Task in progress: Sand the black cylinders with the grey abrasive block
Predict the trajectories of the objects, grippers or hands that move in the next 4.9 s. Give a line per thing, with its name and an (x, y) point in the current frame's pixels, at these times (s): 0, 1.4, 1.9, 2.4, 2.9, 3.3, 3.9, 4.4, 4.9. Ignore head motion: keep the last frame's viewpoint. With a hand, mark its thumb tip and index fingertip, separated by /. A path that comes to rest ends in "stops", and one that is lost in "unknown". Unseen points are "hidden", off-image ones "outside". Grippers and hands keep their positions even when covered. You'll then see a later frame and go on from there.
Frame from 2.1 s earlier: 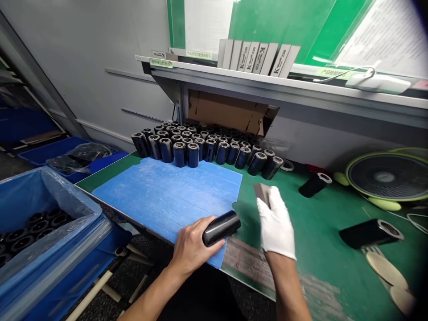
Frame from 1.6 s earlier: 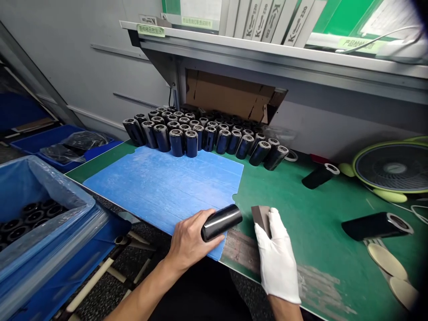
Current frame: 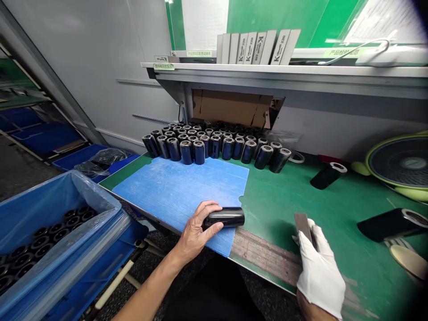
glossy black cylinder: (224, 218) (236, 200) (238, 206) (231, 214) (233, 221) (227, 217) (227, 215) (229, 212) (225, 216)
grey abrasive block: (304, 229) (297, 228) (297, 227) (297, 227) (296, 227) (287, 227) (239, 205) (271, 218) (232, 196)
left hand: (220, 223)/(222, 210) (221, 196)/(232, 200) (233, 210)/(233, 210) (228, 212)/(223, 205) (236, 231)/(227, 207) (233, 228)/(232, 212) (232, 227)/(231, 212) (236, 226)/(229, 213) (244, 233)/(240, 213)
right hand: (304, 249)/(301, 226) (301, 238)/(298, 224) (301, 241)/(296, 225) (302, 240)/(300, 223) (300, 240)/(301, 223) (287, 237)/(296, 220) (238, 217)/(244, 196) (272, 227)/(281, 210) (238, 216)/(240, 194)

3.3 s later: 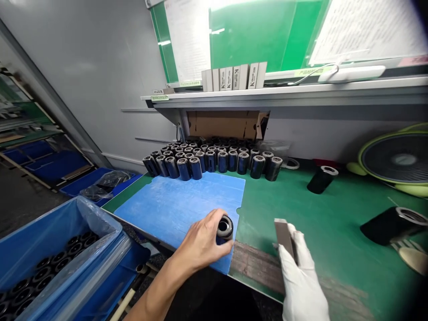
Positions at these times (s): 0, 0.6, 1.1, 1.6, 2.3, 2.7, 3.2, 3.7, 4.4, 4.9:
grey abrasive block: (284, 237) (234, 218) (268, 228) (226, 208) (265, 225) (241, 216) (247, 222) (238, 214) (272, 226) (265, 231)
left hand: (230, 242)/(229, 225) (230, 241)/(227, 225) (233, 240)/(226, 227) (242, 247)/(237, 226) (242, 249)/(237, 227) (245, 248)/(239, 232) (242, 248)/(238, 233) (242, 249)/(237, 232) (225, 223)/(226, 215) (221, 240)/(207, 218)
right hand: (284, 247)/(293, 229) (235, 230)/(238, 208) (269, 237)/(278, 219) (233, 229)/(233, 206) (269, 242)/(274, 220) (243, 232)/(246, 209) (247, 234)/(251, 213) (244, 232)/(245, 209) (273, 233)/(281, 217) (268, 237)/(274, 221)

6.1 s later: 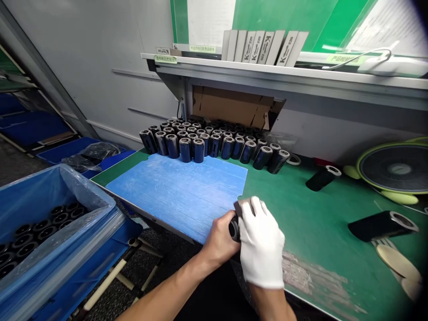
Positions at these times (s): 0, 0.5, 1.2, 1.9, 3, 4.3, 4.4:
glossy black cylinder: (237, 228) (249, 230) (235, 229) (253, 231) (251, 230) (222, 226) (214, 232)
grey abrasive block: (242, 209) (291, 228) (242, 215) hidden (250, 238) (246, 221) (221, 222)
left hand: (247, 242)/(248, 223) (255, 247)/(247, 221) (246, 236)/(249, 222) (248, 246)/(250, 222) (249, 237)/(250, 218) (221, 238)/(220, 218) (221, 238)/(220, 218)
right hand: (251, 220)/(245, 210) (289, 234)/(298, 222) (248, 236)/(243, 225) unknown

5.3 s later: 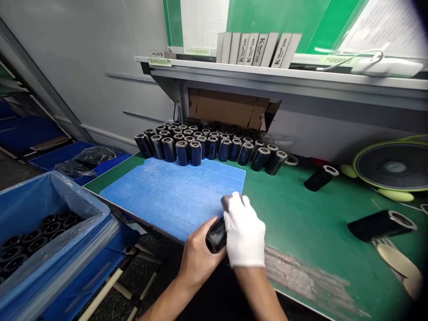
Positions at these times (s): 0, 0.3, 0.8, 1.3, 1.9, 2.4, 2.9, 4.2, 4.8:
grey abrasive block: (227, 204) (229, 202) (281, 203) (233, 211) (275, 214) (258, 219) (242, 203) (270, 221) (266, 224)
right hand: (228, 228)/(222, 213) (227, 229)/(222, 212) (281, 206)/(288, 194) (232, 231)/(229, 212) (289, 211)/(283, 200) (254, 231)/(256, 211) (243, 215)/(243, 201) (273, 228)/(274, 213) (269, 232)/(266, 216)

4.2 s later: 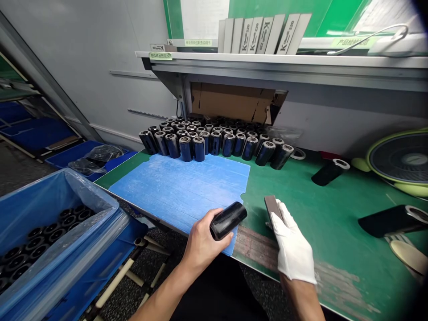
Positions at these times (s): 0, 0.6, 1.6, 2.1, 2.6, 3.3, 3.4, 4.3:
grey abrasive block: (273, 210) (269, 213) (261, 214) (262, 213) (269, 215) (270, 217) stops
right hand: (276, 218)/(277, 203) (272, 222)/(270, 206) (264, 218)/(262, 207) (266, 220)/(267, 206) (273, 223)/(272, 208) (274, 223)/(276, 208) (273, 224)/(275, 208) (270, 223)/(270, 207)

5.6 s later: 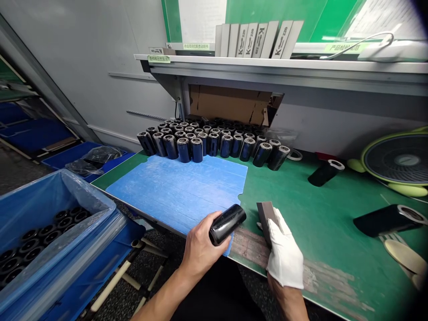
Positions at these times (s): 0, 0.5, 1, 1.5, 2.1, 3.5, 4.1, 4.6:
glossy black cylinder: (227, 225) (225, 220) (228, 222) (220, 217) (214, 217) (228, 216) (255, 192) (232, 221)
grey abrasive block: (267, 221) (267, 221) (267, 221) (271, 221) (271, 222) (273, 223) (271, 219) (276, 221)
left hand: (224, 235)/(222, 214) (224, 233)/(222, 211) (223, 235)/(225, 211) (220, 229)/(217, 207) (213, 229)/(209, 206) (229, 230)/(223, 207) (258, 211)/(251, 182) (230, 232)/(227, 210)
right hand: (272, 222)/(274, 211) (272, 222)/(274, 210) (272, 222)/(275, 210) (278, 224)/(279, 212) (279, 225)/(276, 212) (280, 226)/(281, 213) (275, 224)/(275, 210) (276, 230)/(284, 214)

